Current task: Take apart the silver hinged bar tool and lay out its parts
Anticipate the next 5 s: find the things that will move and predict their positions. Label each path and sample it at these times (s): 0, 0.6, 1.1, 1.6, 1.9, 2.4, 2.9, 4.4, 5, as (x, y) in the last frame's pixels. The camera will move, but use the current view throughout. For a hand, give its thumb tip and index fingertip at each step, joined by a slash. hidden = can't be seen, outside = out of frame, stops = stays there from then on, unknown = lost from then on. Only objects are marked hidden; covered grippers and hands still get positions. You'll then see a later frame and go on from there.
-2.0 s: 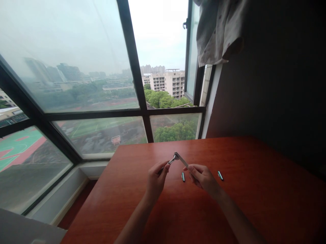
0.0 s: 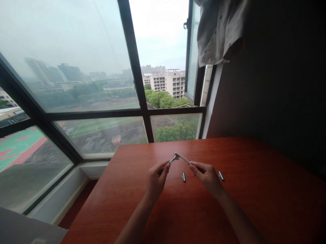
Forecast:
right hand: (191, 166)/(188, 165) (191, 167)/(188, 166) (190, 167)/(188, 165) (191, 167)/(187, 166) (191, 167)/(187, 167) (190, 167)/(187, 167) (190, 167)/(187, 168) (191, 166)/(185, 173) (190, 166)/(185, 172)

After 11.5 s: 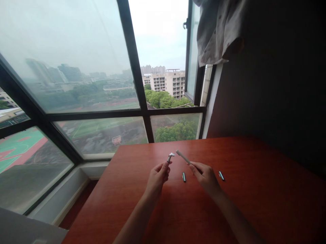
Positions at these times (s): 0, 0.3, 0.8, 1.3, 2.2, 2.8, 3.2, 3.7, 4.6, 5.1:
silver razor handle: (169, 161) (172, 163) (171, 163) (171, 162) (165, 160) (171, 163) (171, 162) (172, 163) (172, 164) (181, 170)
gray toothbrush: (190, 163) (188, 167) (189, 167) (189, 167) (196, 165) (213, 177) stops
razor cartridge with green strip: (184, 177) (184, 177) (184, 177) (184, 177) (184, 177) (184, 177) (184, 177) (184, 177) (183, 174) (192, 165)
left hand: (169, 163)/(173, 163) (172, 165)/(174, 164) (171, 166)/(172, 163) (169, 165)/(171, 162) (166, 162)/(167, 162) (172, 166)/(173, 166) (171, 166)/(173, 165) (171, 166)/(173, 166) (172, 165)/(175, 166) (180, 172)/(184, 177)
right hand: (191, 166)/(187, 166) (190, 166)/(185, 172) (190, 166)/(186, 173) (190, 166)/(186, 173) (196, 164)/(195, 172) (211, 171)/(213, 174) (213, 171)/(215, 174) (186, 181)/(183, 170) (185, 181)/(182, 174) (197, 170)/(190, 161)

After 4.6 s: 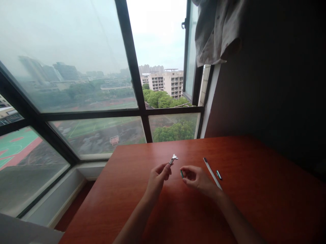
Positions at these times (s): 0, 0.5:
silver razor handle: (171, 163) (180, 170)
razor cartridge with green strip: (182, 174) (191, 165)
left hand: (171, 165)/(173, 165) (178, 172)/(182, 177)
right hand: (183, 181)/(181, 173) (195, 169)/(189, 160)

